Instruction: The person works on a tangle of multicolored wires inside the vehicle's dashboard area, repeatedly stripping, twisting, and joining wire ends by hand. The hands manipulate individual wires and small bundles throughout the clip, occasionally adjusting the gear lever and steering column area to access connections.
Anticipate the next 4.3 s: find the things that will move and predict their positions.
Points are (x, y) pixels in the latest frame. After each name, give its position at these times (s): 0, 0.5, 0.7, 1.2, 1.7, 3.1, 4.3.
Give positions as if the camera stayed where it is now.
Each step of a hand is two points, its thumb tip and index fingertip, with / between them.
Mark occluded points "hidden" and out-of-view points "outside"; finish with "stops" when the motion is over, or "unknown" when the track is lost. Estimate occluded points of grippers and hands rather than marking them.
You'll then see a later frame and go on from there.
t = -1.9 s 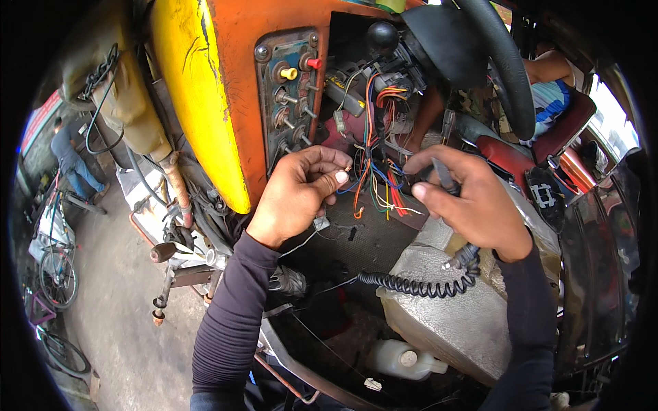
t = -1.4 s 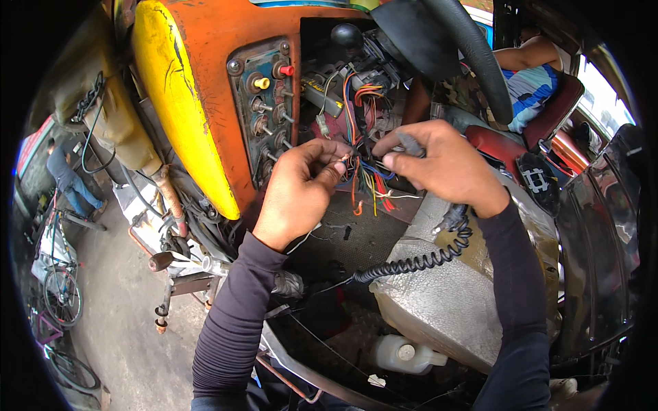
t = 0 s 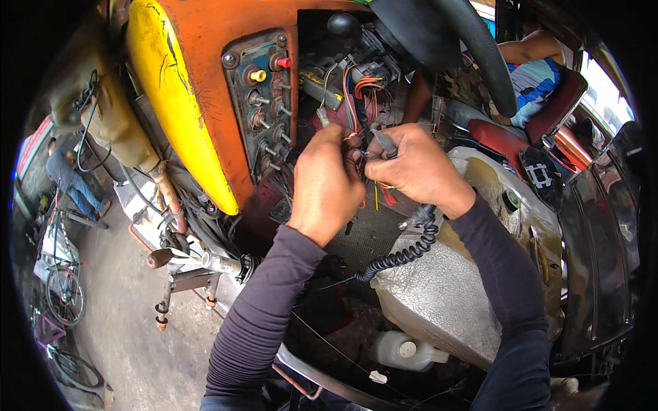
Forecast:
test light probe with black coiled cord: (406, 173) (418, 171) (419, 174) (420, 173) (421, 171) (435, 206) (409, 82)
thin grey wire with bare end: (350, 137) (264, 251) (345, 168) (336, 145) (294, 220) (311, 230) (313, 227)
left hand: (350, 155)/(346, 144) (342, 156)/(339, 144) (341, 175)/(334, 163) (334, 154)/(334, 142) (363, 151)/(365, 145) (353, 143)/(352, 150) (353, 140)/(352, 149)
right hand: (365, 169)/(374, 169) (380, 172)/(387, 172) (378, 169)/(380, 165) (375, 165)/(375, 158) (376, 162)/(374, 157) (392, 197)/(387, 174) (342, 43)/(356, 17)

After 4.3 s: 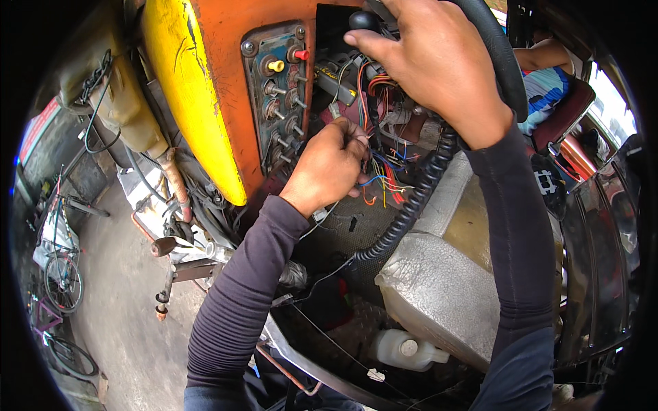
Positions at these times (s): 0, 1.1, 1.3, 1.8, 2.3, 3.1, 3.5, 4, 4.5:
test light probe with black coiled cord: (427, 82) (440, 217) (440, 217) (447, 216) (457, 155) (414, 241) (415, 235) (411, 234) (409, 227)
bundle of multicolored wires: (380, 164) (377, 170) (378, 170) (378, 169) (379, 164) (378, 162) (386, 148) (389, 136) (394, 131)
left hand: (365, 137)/(363, 145) (363, 141)/(365, 145) (367, 142)/(365, 148) (366, 139)/(364, 145) (358, 143)/(353, 140) (356, 113)/(352, 108) (364, 106)/(362, 90) (362, 98)/(362, 84) (364, 97)/(368, 86)
right hand: (363, 40)/(378, 14) (406, 198)/(401, 179) (406, 196)/(400, 179) (413, 204)/(409, 180) (428, 103)/(422, 84) (381, 217)/(375, 185) (377, 212)/(367, 181) (376, 200)/(363, 177) (382, 189)/(373, 180)

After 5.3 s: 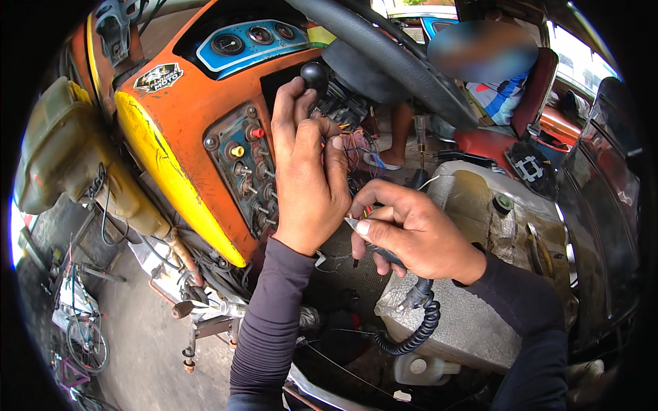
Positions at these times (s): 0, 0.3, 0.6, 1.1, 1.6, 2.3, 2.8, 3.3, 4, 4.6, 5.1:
test light probe with black coiled cord: (390, 256) (388, 259) (388, 259) (387, 262) (387, 264) (385, 269) (382, 271) (381, 273) (441, 242) (424, 228) (423, 230)
bundle of multicolored wires: (358, 177) (354, 177) (349, 180) (346, 179) (349, 181) (352, 179) (354, 182) (354, 183) (350, 197) stops
left hand: (327, 142)/(330, 133) (327, 140)/(332, 133) (327, 140)/(329, 131) (319, 152)/(320, 148) (332, 143)/(334, 135) (329, 148)/(330, 142) (328, 146)/(328, 142) (326, 147)/(327, 142) (322, 157)/(322, 154) (320, 154)/(323, 149) (321, 152)/(324, 146)
right hand: (358, 226)/(350, 220) (358, 228)/(353, 225) (357, 227)/(348, 224) (355, 232)/(344, 225) (355, 233)/(344, 229) (354, 242)/(346, 240) (353, 244)/(343, 241) (353, 248)/(343, 245) (396, 217)/(379, 182) (386, 197)/(374, 188) (389, 198)/(376, 192)

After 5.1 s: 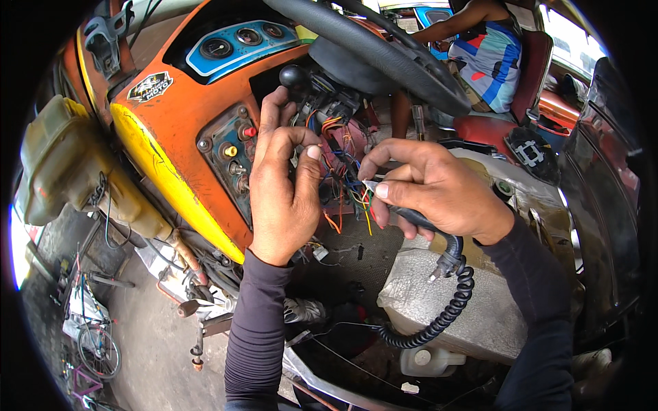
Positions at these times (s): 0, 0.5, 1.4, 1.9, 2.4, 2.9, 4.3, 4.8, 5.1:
test light probe with black coiled cord: (417, 219) (417, 216) (388, 150) (349, 128) (398, 262) (389, 248) (394, 243) stops
bundle of multicolored wires: (345, 189) (346, 188) (338, 191) (338, 191) (338, 191) (341, 174) (342, 167) (342, 168) (350, 167)
lever with black ball knob: (292, 77) (304, 67) (292, 80) (292, 80) (292, 80) (292, 80) (299, 70) (302, 68) (293, 77)
left hand: (312, 147)/(314, 141) (320, 138)/(320, 135) (311, 161)/(310, 155) (307, 172)/(306, 168) (312, 159)/(309, 153) (317, 152)/(317, 147) (318, 144)/(318, 137) (319, 142)/(320, 136) (331, 144)/(331, 139)
right hand: (381, 188)/(368, 182) (380, 187)/(369, 182) (333, 129)/(332, 94) (295, 88)/(287, 70) (356, 250)/(340, 224) (340, 234)/(335, 218) (345, 230)/(334, 215) (348, 231)/(342, 220) (348, 234)/(339, 220)

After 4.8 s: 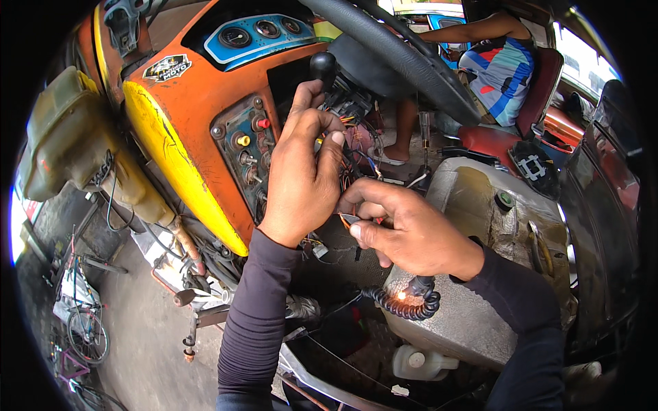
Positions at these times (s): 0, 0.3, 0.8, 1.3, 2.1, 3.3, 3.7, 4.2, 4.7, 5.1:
test light probe with black coiled cord: (399, 245) (398, 243) (399, 243) (399, 243) (396, 247) (394, 251) (391, 252) (397, 254) (386, 262) (410, 257)
bundle of multicolored wires: (354, 166) (361, 166) (355, 167) (350, 167) (355, 170) (348, 174) (356, 174) (343, 200) stops
left hand: (333, 139)/(334, 133) (345, 142)/(345, 137) (334, 135)/(334, 129) (328, 138)/(330, 133) (331, 137)/(334, 130) (328, 138)/(332, 132) (332, 136)/(332, 129) (309, 180)/(309, 175) (311, 207)/(313, 206) (315, 218)/(316, 217)
right hand: (355, 229)/(350, 217) (355, 232)/(346, 217) (354, 232)/(346, 219) (352, 230)/(339, 213) (353, 235)/(339, 218) (353, 239)/(340, 224) (352, 241)/(340, 225) (368, 259)/(356, 221) (368, 270)/(369, 263) (396, 265)/(399, 251)

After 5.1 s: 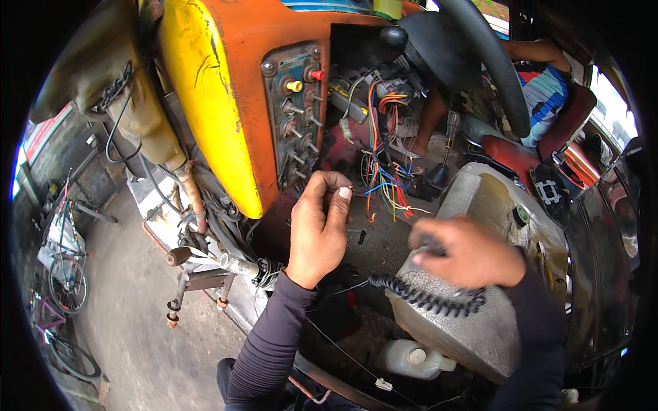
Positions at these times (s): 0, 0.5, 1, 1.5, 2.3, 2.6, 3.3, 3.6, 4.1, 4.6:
test light probe with black coiled cord: (440, 250) (505, 235) stops
thin grey wire with bare end: (350, 189) (353, 197) (351, 205) (351, 206) (378, 212) (377, 210) (370, 210) (385, 214) (392, 215) (369, 201)
left hand: (345, 191)/(345, 189) (344, 199)/(345, 199) (344, 203)/(345, 203) (343, 207)/(345, 205) (374, 217)/(374, 206) (376, 215)/(378, 204) (379, 215)/(376, 209) (388, 220)/(385, 213) (391, 223)/(388, 214) (368, 211)/(362, 205)
right hand: (421, 256)/(424, 242) (490, 209)/(494, 188) (425, 230)/(425, 222) (409, 193)/(406, 184) (393, 235)/(395, 225) (399, 237)/(405, 226) (412, 255)/(424, 244) (394, 223)/(394, 219) (398, 223)/(402, 216) (406, 219)/(413, 214)

